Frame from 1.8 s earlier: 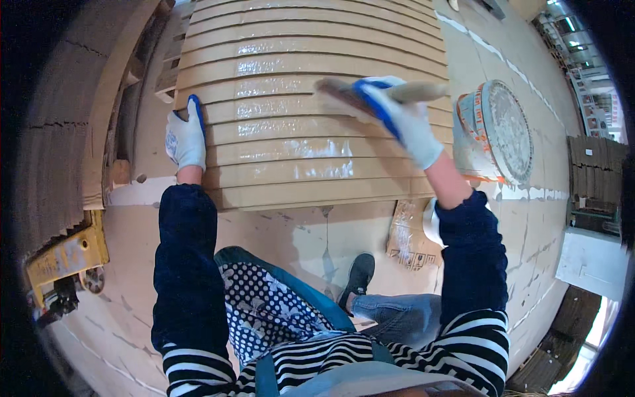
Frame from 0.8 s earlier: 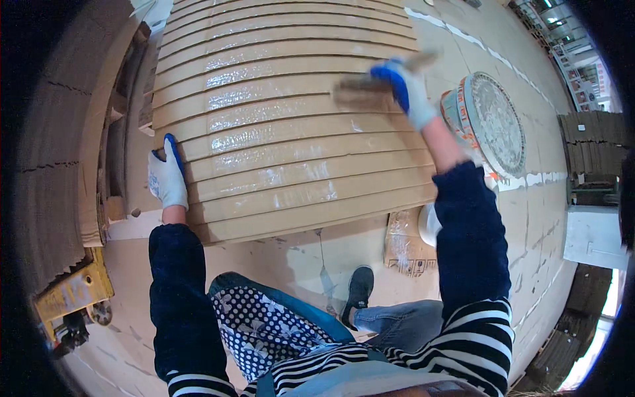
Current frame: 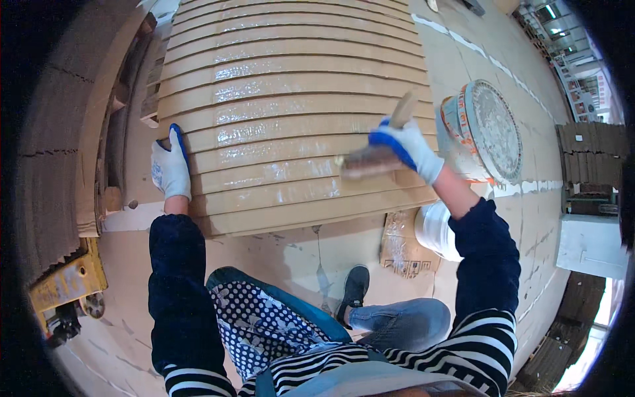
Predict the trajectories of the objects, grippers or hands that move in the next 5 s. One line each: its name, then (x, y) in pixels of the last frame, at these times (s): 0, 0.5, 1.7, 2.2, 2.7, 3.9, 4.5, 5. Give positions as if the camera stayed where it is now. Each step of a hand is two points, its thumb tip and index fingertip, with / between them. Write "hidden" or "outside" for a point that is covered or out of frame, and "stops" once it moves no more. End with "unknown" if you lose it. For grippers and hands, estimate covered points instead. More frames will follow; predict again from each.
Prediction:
wide glue brush with wooden handle: (381, 149) (348, 50) (280, 166) (281, 168) (287, 166) (282, 167) (296, 180) (303, 160)
left hand: (175, 126)/(163, 140) (179, 126)/(166, 140) (181, 119)/(162, 126) (179, 118)/(168, 131) (184, 117)/(166, 129) (184, 116)/(164, 130) (189, 117)/(175, 117) (189, 130)/(173, 135)
right hand: (378, 113)/(379, 116) (345, 38)/(353, 41) (274, 163)/(281, 161) (275, 163)/(283, 160) (278, 158)/(285, 158) (281, 159)/(285, 157) (287, 175)/(302, 169) (290, 151)/(296, 152)

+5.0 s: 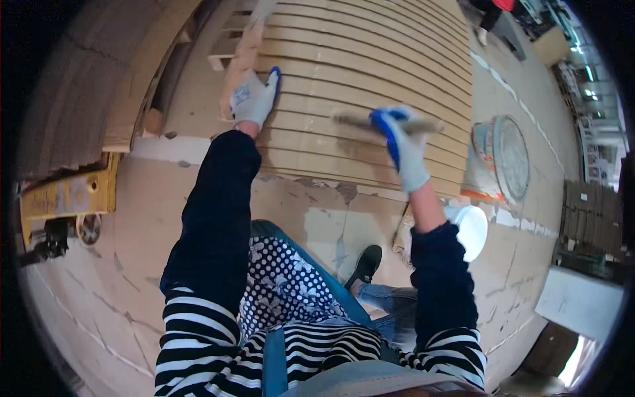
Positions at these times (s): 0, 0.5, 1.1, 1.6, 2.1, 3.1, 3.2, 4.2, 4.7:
wide glue brush with wooden handle: (382, 123) (322, 128) (335, 44) (340, 99) (383, 147) (441, 170) (441, 170) (437, 171) (434, 189)
left hand: (273, 74)/(250, 75) (274, 74)/(250, 81) (277, 74)/(253, 81) (276, 70)/(250, 68) (273, 72)/(249, 71) (265, 70)/(239, 72) (265, 70)/(239, 72) (262, 70)/(236, 71) (261, 68)/(232, 68)
right hand: (375, 113)/(378, 116) (317, 117)/(325, 114) (333, 40)/(344, 39) (343, 103)/(346, 97) (389, 158)/(391, 150) (454, 173)/(449, 164) (454, 174)/(446, 166) (451, 171)/(442, 165) (437, 186)/(435, 180)

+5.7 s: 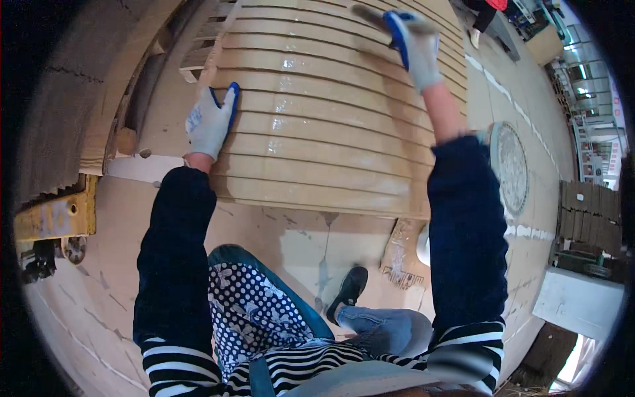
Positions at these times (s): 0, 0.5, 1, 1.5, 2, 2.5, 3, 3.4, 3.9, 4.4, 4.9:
wide glue brush with wooden handle: (389, 22) outside (281, 187) (280, 250) (361, 219) (395, 229) (404, 263) stops
fanned stack of cardboard sheets: (337, 77) (337, 77) (337, 77) (337, 77) (337, 77) (337, 77) (337, 77) (337, 77) (347, 72) (325, 79) (333, 98)
left hand: (234, 87)/(213, 94) (238, 91)/(216, 90) (237, 89)/(215, 89) (241, 87)/(220, 84) (235, 90)/(214, 92) (231, 85)/(207, 82) (215, 87)/(191, 101) (189, 128)/(183, 134) (200, 160)/(197, 172) (174, 161)/(173, 140) (173, 138)/(170, 129)
right hand: (388, 19)/(388, 18) outside (298, 169)/(300, 165) (287, 241)/(277, 235) (365, 214)/(368, 204) (382, 231)/(386, 223) (404, 256)/(408, 255) (412, 269)/(412, 266) (449, 196)/(455, 193) (468, 191)/(465, 180) (454, 180)/(452, 182)

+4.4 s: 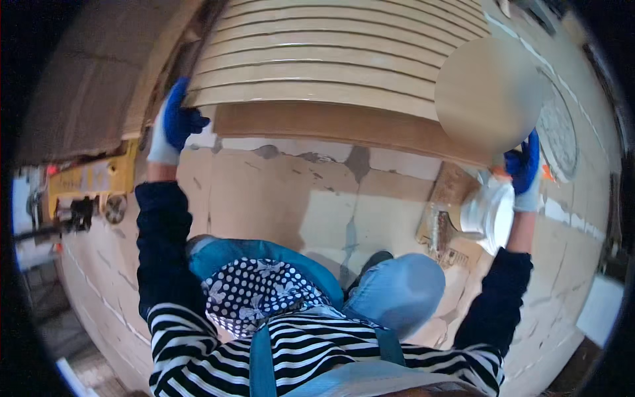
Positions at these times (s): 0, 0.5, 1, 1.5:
fanned stack of cardboard sheets: (342, 35) (358, 55) (363, 55) (365, 67)
left hand: (193, 103)/(196, 90) (202, 95)/(201, 90) (219, 113)/(215, 133) (201, 109)/(192, 98)
right hand: (513, 139)/(508, 129) (496, 128)/(495, 134) (484, 153)/(492, 159) (508, 145)/(497, 146)

